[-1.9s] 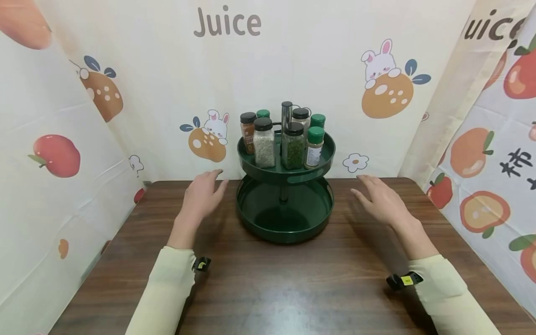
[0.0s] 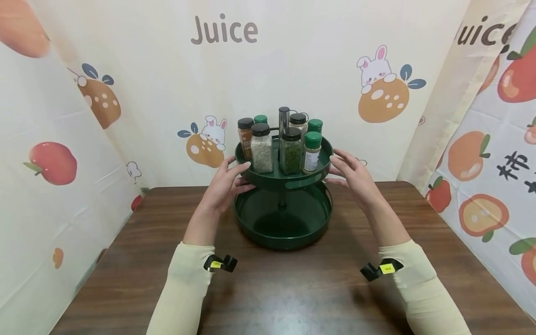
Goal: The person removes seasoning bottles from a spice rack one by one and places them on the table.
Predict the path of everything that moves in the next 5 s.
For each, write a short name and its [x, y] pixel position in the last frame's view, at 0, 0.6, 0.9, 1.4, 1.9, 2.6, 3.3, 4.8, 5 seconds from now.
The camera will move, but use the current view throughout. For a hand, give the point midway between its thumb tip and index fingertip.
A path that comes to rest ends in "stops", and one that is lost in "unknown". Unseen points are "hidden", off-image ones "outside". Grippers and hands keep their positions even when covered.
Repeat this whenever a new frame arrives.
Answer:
small green-capped spice bottle with white label: [312, 153] [312, 153] [312, 153] [312, 153] [312, 153] [311, 153] [311, 152] [302, 187] [296, 204]
right hand: [334, 153] [331, 155] [332, 155] [348, 151] [328, 145] [311, 144] [310, 144] [302, 181] [297, 198]

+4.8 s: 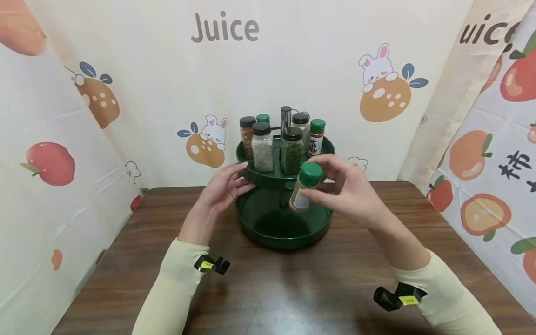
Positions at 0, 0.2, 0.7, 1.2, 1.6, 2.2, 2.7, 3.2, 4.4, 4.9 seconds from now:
small green-capped spice bottle with white label: [305, 187] [299, 205] [288, 222] [281, 235] [275, 244] [270, 253] [269, 257] stops
right hand: [305, 182] [300, 199] [287, 217] [279, 231] [272, 243] [267, 253] [265, 258] [267, 251] [313, 199] [321, 181]

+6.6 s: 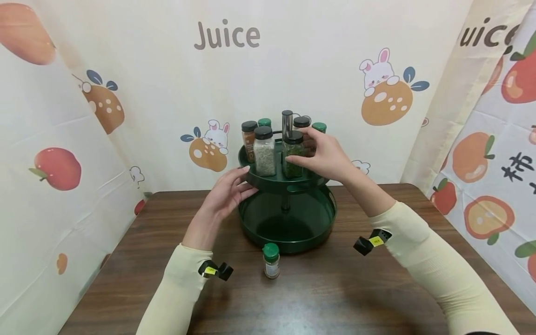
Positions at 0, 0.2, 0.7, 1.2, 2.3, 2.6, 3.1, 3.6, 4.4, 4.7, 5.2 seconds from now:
black-lidded jar of green herbs: [293, 154] [293, 154] [294, 154] [295, 151] [316, 156] [320, 171] [321, 196] [315, 216] [303, 242] [300, 251] [296, 260]
right hand: [292, 143] [292, 144] [292, 144] [293, 141] [314, 147] [318, 163] [323, 190] [314, 211] [303, 240] [299, 250] [294, 259]

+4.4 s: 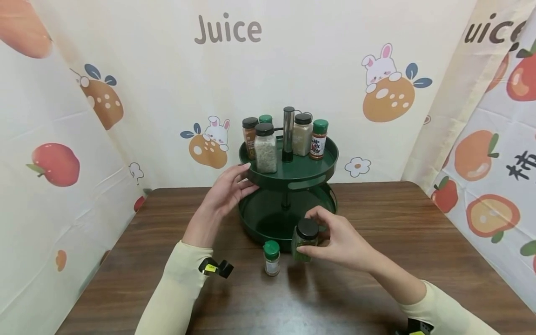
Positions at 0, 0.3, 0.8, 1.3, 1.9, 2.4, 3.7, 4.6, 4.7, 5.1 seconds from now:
black-lidded jar of green herbs: [304, 240] [300, 249] [297, 259] [294, 263] [293, 264] [292, 261] stops
right hand: [303, 238] [299, 249] [295, 257] [292, 264] [290, 263] [290, 259] [299, 243] [318, 214] [320, 207] [319, 185]

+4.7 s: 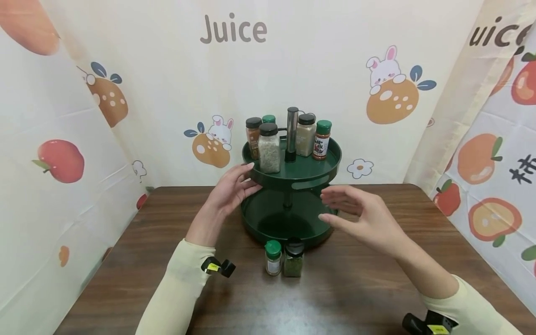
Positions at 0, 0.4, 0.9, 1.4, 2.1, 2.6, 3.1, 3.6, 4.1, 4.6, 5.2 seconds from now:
black-lidded jar of coarse white seasoning: [270, 149] [270, 149] [270, 149] [270, 149] [270, 149] [270, 149] [269, 149] [269, 149] [269, 149] [271, 149] [276, 140]
right hand: [323, 207] [322, 185] [310, 162] [295, 150] [279, 141] [273, 139] [266, 140] [265, 141] [265, 144] [266, 144] [272, 136]

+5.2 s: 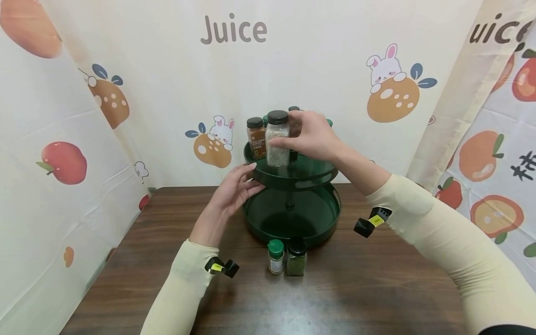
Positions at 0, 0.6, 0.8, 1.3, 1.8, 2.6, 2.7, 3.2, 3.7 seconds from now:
black-lidded jar of coarse white seasoning: [277, 140] [284, 132] [287, 135] [298, 148] [305, 177] [317, 207] [318, 210] [322, 221] [328, 232]
right hand: [274, 135] [279, 126] [283, 127] [294, 140] [304, 169] [317, 202] [318, 205] [323, 215] [330, 229]

